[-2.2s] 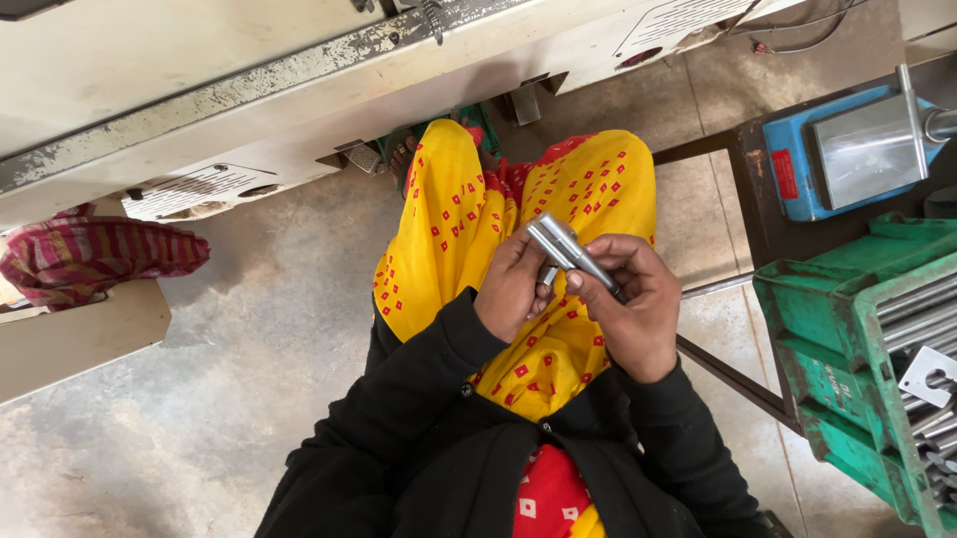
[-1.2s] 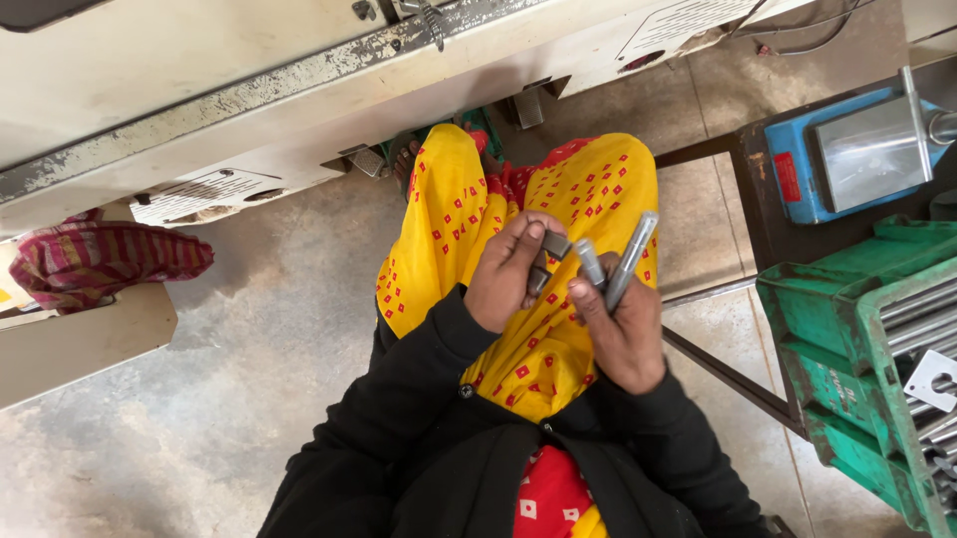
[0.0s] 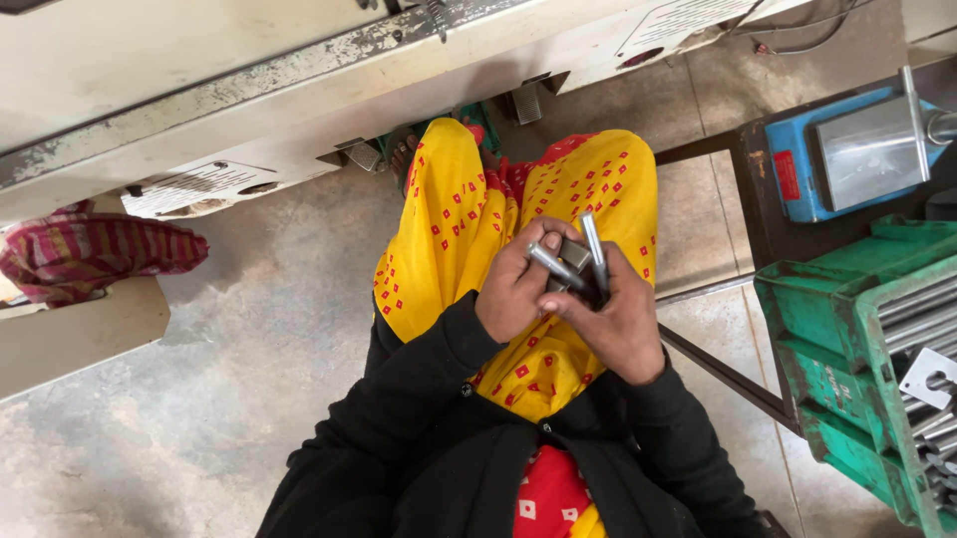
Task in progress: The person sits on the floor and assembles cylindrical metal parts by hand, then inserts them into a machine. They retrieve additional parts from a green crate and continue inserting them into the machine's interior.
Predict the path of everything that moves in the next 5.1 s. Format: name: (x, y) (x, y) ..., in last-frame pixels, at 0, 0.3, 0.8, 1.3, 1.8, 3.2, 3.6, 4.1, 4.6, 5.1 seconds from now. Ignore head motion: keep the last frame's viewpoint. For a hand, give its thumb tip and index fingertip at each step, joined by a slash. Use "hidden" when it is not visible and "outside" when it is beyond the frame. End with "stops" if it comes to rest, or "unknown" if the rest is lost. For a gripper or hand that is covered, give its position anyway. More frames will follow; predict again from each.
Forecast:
pair of steel rods: (580, 267) (590, 256) (567, 248) (577, 259) (831, 360) outside hidden hidden hidden hidden
small dark metal gauge: (567, 265) (546, 258) (548, 272) (561, 266) (539, 258) (498, 246) (542, 259) (535, 257) (521, 241) (509, 250)
left hand: (547, 233)/(571, 241) (538, 226)/(560, 233) (541, 234)/(564, 232) (548, 239)/(567, 251) (542, 225)/(555, 239) (498, 218)/(509, 226) (542, 228)/(550, 240) (534, 228)/(543, 240) (526, 214)/(535, 225) (511, 222)/(523, 232)
right hand: (544, 303)/(579, 269) (570, 283)/(584, 249) (575, 271)/(585, 241) (565, 282)/(577, 260) (847, 356)/(823, 336) outside outside outside outside outside

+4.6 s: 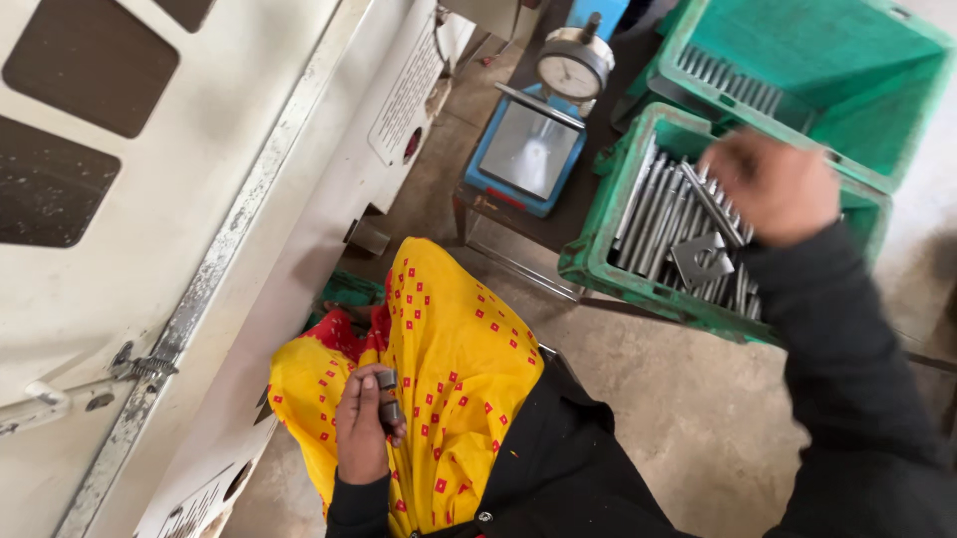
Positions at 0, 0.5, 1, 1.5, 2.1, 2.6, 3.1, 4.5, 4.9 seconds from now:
small dark metal gauge: (387, 396) (385, 410) (379, 423) (376, 430) (382, 423) (421, 434) (466, 447) hidden hidden
stepped steel rod: hidden hidden (665, 176) (660, 177) (729, 181) (424, 417) (428, 449) (344, 437) (349, 458)
stepped steel rod: hidden hidden hidden hidden (726, 165) (431, 412) (439, 441) (349, 426) (347, 443)
left hand: (371, 377)/(390, 373) (366, 392)/(385, 386) (357, 409)/(374, 402) (354, 414)/(374, 406) (365, 409)/(380, 401) (402, 398)/(443, 392) (437, 416)/(451, 420) (318, 426)/(327, 404) (328, 436)/(341, 419)
right hand: (717, 156)/(725, 154) (675, 148)/(676, 148) (661, 135)/(672, 118) (661, 146)/(688, 116) (750, 144)/(736, 145) (477, 455)/(436, 451) (468, 415)/(462, 400) (402, 464)/(385, 411) (370, 479)/(345, 451)

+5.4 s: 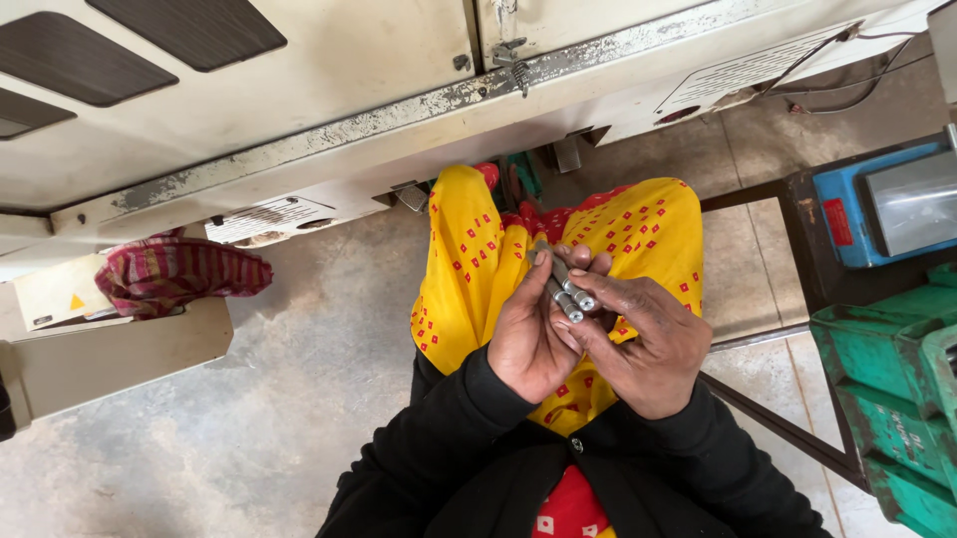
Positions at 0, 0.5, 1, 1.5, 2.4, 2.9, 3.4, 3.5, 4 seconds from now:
stepped steel rod: (558, 291) (498, 270) (433, 280) (328, 295) (263, 242) outside outside outside outside
stepped steel rod: (571, 284) (515, 260) (442, 264) (333, 284) (607, 200) outside outside stops
left hand: (536, 256)/(562, 257) (493, 259)/(497, 239) (422, 267)/(429, 246) (313, 278)/(325, 257) (279, 202)/(291, 193) outside outside outside outside
right hand: (568, 319)/(588, 279) (583, 303)/(577, 269) (515, 307)/(510, 265) (401, 323)/(388, 289) (566, 186)/(534, 179) outside outside outside outside

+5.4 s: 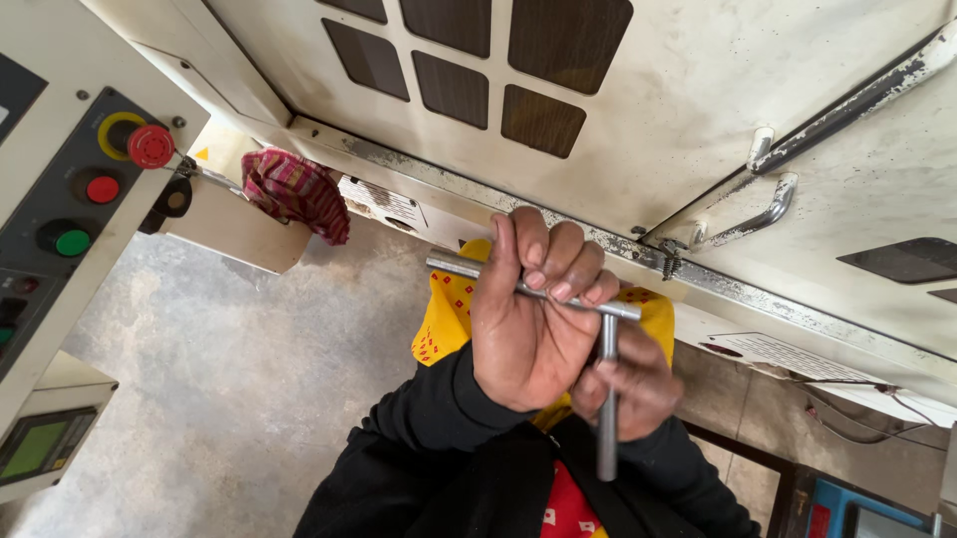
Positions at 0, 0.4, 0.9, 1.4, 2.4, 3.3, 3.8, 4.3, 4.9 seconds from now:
stepped steel rod: (532, 285) (538, 292) (555, 318) (546, 328) (539, 324) (533, 329) (524, 325) (503, 308) (508, 319)
stepped steel rod: (609, 393) (660, 365) (717, 402) (650, 395) (651, 386) (630, 388) (617, 374) (596, 318) (606, 319)
left hand: (492, 217)/(523, 264) (502, 222)/(531, 271) (571, 305)/(601, 311) (558, 315)/(571, 312) (552, 306)/(564, 309) (557, 311)/(568, 317) (581, 303)/(609, 301) (545, 280)/(580, 276) (549, 291)/(587, 271)
right hand: (595, 373)/(609, 362) (636, 344)/(649, 299) (687, 367)/(710, 340) (607, 372)/(629, 359) (624, 339)/(625, 324) (605, 343)/(626, 333) (568, 347)/(598, 325) (605, 351)/(603, 300) (604, 329)/(624, 308)

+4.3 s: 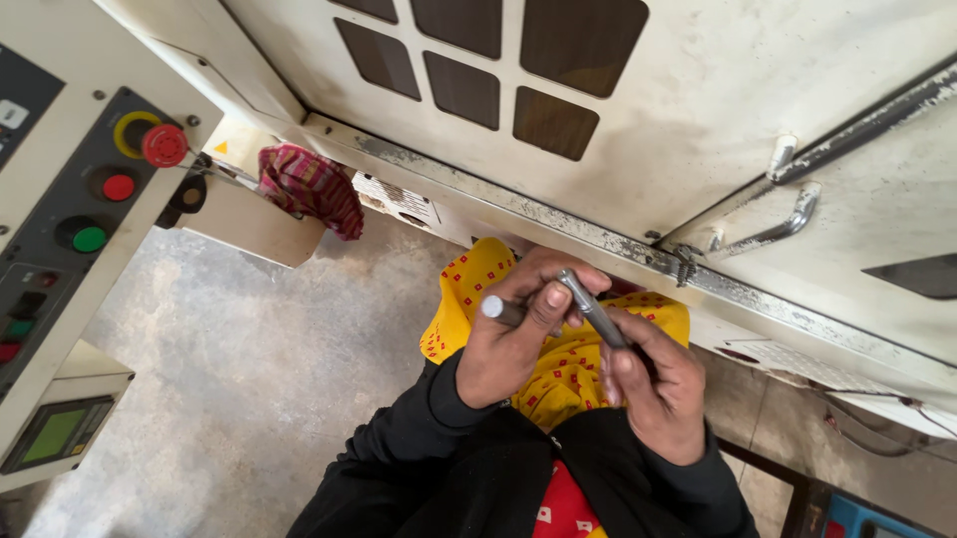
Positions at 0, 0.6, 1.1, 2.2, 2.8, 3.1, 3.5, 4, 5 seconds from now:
stepped steel rod: (510, 314) (515, 325) (517, 326) (536, 325) (546, 342) (554, 338) (492, 284) (478, 286) (471, 299)
stepped steel rod: (606, 326) (616, 327) (616, 327) (641, 335) (659, 334) (652, 337) (658, 382) (604, 380) (606, 397)
left hand: (553, 288)/(590, 283) (556, 299)/(597, 278) (542, 288)/(593, 294) (561, 281)/(583, 318) (573, 296)/(596, 318) (576, 287)/(597, 306) (443, 230)/(461, 241) (419, 248)/(443, 255) (401, 265)/(435, 287)
right hand: (614, 360)/(613, 308) (614, 337)/(635, 316) (621, 334)/(641, 323) (645, 344)/(660, 331) (689, 342)/(687, 319) (678, 358)/(654, 342) (666, 408)/(641, 386) (588, 401)/(580, 376) (584, 405)/(579, 386)

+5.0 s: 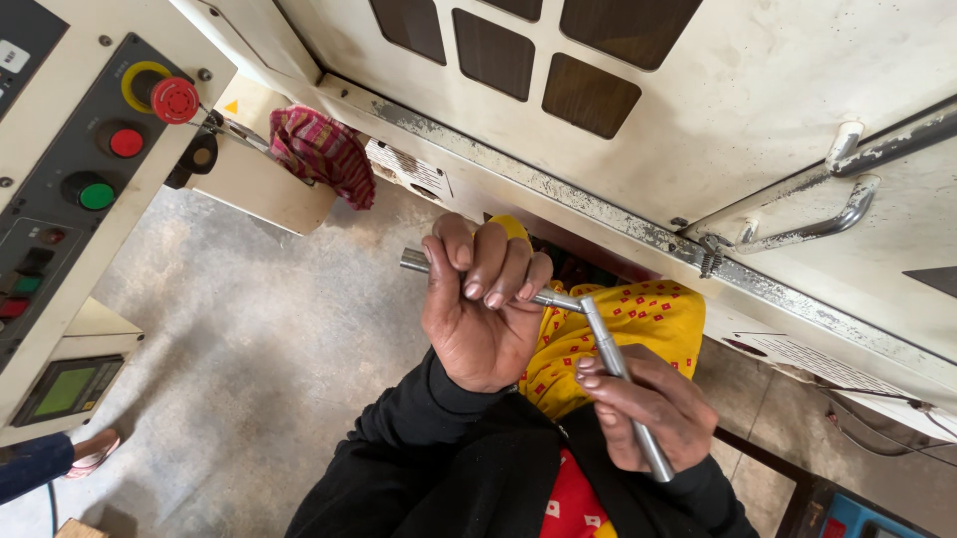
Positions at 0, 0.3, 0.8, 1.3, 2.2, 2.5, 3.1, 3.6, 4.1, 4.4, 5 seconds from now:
stepped steel rod: (493, 281) (489, 292) (495, 289) (566, 338) (548, 326) (552, 327) (559, 326) (523, 288) (553, 277) (695, 259) (803, 172)
stepped steel rod: (627, 389) (613, 374) (660, 360) (672, 328) (681, 323) (679, 337) (658, 352) (596, 352) (857, 374) (838, 204) (776, 217)
left hand: (422, 241)/(457, 267) (409, 245)/(456, 296) (415, 228)/(454, 285) (615, 313)/(656, 317) (595, 300)/(628, 291) (582, 286)/(622, 280) (573, 285)/(614, 276) (512, 246)/(540, 259) (585, 258)/(604, 276) (750, 262)/(793, 224) (870, 154)/(894, 206)
right hand: (602, 395)/(598, 376) (577, 391)/(578, 370) (642, 371)/(644, 340) (721, 326)/(670, 318) (693, 330)/(664, 317) (669, 348)/(681, 323) (657, 372)/(636, 342) (561, 344)/(571, 330) (801, 354)/(831, 330) (801, 189)/(831, 183) (753, 189)/(767, 184)

